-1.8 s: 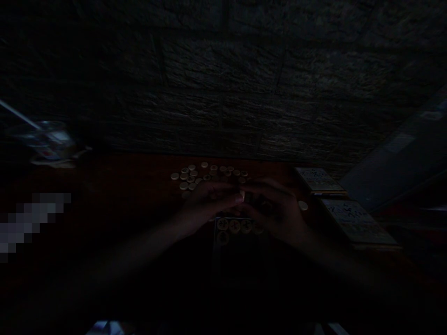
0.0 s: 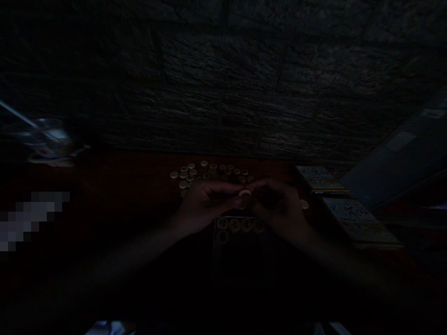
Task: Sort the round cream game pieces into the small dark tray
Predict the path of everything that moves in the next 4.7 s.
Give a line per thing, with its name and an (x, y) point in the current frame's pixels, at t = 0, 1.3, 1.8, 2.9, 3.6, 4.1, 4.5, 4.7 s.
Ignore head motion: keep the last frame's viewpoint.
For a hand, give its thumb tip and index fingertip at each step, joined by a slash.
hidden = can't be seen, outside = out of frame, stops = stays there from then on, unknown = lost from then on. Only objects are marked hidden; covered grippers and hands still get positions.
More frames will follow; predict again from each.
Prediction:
round cream game piece with red character: (244, 195) (241, 192) (240, 192) (240, 197) (240, 203) hidden hidden hidden
left hand: (245, 201)/(246, 189) (244, 200)/(245, 186) (240, 196)/(241, 187) (243, 197)/(239, 177) (244, 205)/(239, 180) (233, 188)/(237, 192) (234, 190)/(238, 197) (234, 190)/(239, 198)
right hand: (243, 199)/(245, 194) (244, 196)/(243, 191) (244, 196)/(245, 189) (240, 207)/(237, 195) (243, 213)/(235, 201) (242, 247)/(233, 240) (247, 248)/(238, 246) (245, 246)/(241, 251)

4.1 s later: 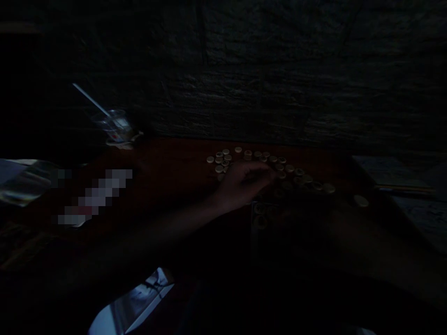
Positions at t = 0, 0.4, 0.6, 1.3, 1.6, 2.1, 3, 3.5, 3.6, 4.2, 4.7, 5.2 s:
round cream game piece with red character: hidden hidden hidden hidden hidden (232, 182) (232, 178) (241, 168) (245, 164) (289, 173) (289, 178) (292, 181)
left hand: (276, 174)/(279, 179) (278, 176)/(281, 184) (278, 177)/(282, 185) (278, 177)/(282, 186) (267, 164)/(272, 170) (236, 148)/(241, 149) (233, 185)/(244, 181) (245, 173)/(247, 171) (250, 167)/(253, 163) (293, 183)/(293, 173) (292, 184)/(291, 173) (292, 185)/(295, 175)
right hand: (285, 236)/(276, 226) (288, 238)/(279, 234) (286, 236)/(281, 240) (282, 231)/(279, 234) (285, 220)/(283, 221) (312, 166)/(302, 164) (300, 175)/(293, 172) (299, 174)/(292, 172) (300, 174)/(292, 172) (292, 173)/(287, 173) (292, 177)/(287, 178) (295, 175)/(289, 182)

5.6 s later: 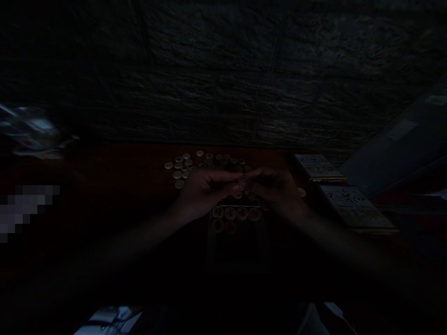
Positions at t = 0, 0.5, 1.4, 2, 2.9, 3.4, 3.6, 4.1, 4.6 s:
left hand: (243, 187)/(246, 175) (242, 184)/(242, 172) (244, 189)/(246, 175) (244, 185)/(243, 174) (246, 189)/(246, 177) (241, 179)/(241, 169) stops
right hand: (239, 184)/(241, 182) (241, 187)/(238, 177) (240, 182)/(238, 180) (240, 185)/(236, 177) (240, 186)/(240, 183) (241, 184)/(239, 173) stops

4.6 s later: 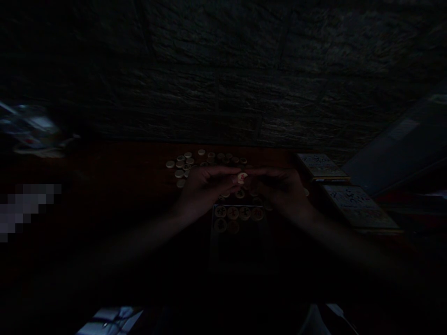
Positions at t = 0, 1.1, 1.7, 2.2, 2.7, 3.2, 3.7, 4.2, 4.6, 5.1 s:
left hand: (244, 177)/(242, 170) (247, 180)/(248, 179) (247, 183)/(247, 180) (249, 185)/(247, 181) stops
right hand: (243, 182)/(243, 174) (243, 191)/(243, 171) (242, 194)/(241, 174) (243, 193)/(242, 175) (243, 194)/(241, 176) (243, 194)/(241, 176) (243, 193)/(241, 177) (242, 196)/(241, 177) stops

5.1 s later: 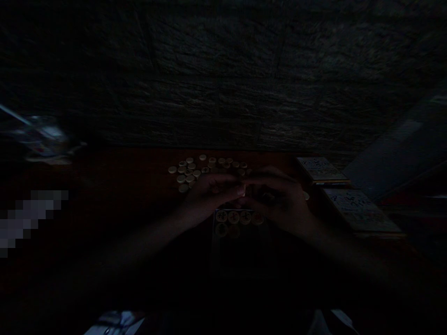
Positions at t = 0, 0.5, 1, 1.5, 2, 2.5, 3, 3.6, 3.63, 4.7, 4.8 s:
left hand: (247, 190)/(248, 189) (247, 192)/(248, 187) (245, 190)/(245, 182) (249, 194)/(246, 185) (248, 190)/(247, 183) (246, 190)/(249, 180) (246, 191)/(249, 181) (243, 188)/(247, 183) (244, 189)/(248, 184) (241, 190)/(250, 174) (243, 192)/(251, 178)
right hand: (244, 202)/(241, 182) (244, 203)/(240, 182) (244, 197)/(241, 180) (246, 188)/(244, 182) (246, 189)/(244, 180) (247, 188)/(247, 180) (247, 187)/(245, 181) (244, 192)/(245, 184) (245, 191)/(246, 185) (247, 186)/(244, 179) (245, 187)/(243, 183)

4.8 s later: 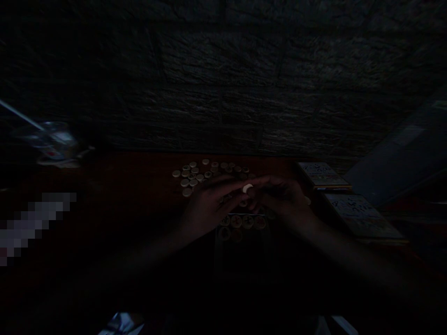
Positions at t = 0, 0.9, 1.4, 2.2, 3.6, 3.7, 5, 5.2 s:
round cream game piece with red character: (247, 188) (244, 191) (244, 193) (237, 230) stops
round cream game piece: hidden hidden hidden hidden (212, 187) (212, 187) (215, 186) (221, 182)
left hand: (245, 196)/(254, 183) (241, 184)/(244, 196) (245, 189)/(245, 200) (230, 179)/(235, 196) (197, 156)/(202, 159) (202, 161)/(206, 161) (226, 184)/(232, 180) (225, 185)/(232, 179)
right hand: (248, 192)/(246, 188) (245, 201)/(241, 186) (246, 206)/(243, 189) (241, 238)/(234, 232) (269, 175)/(263, 169) (269, 173)/(263, 168) (266, 175)/(260, 171) (266, 177)/(260, 170)

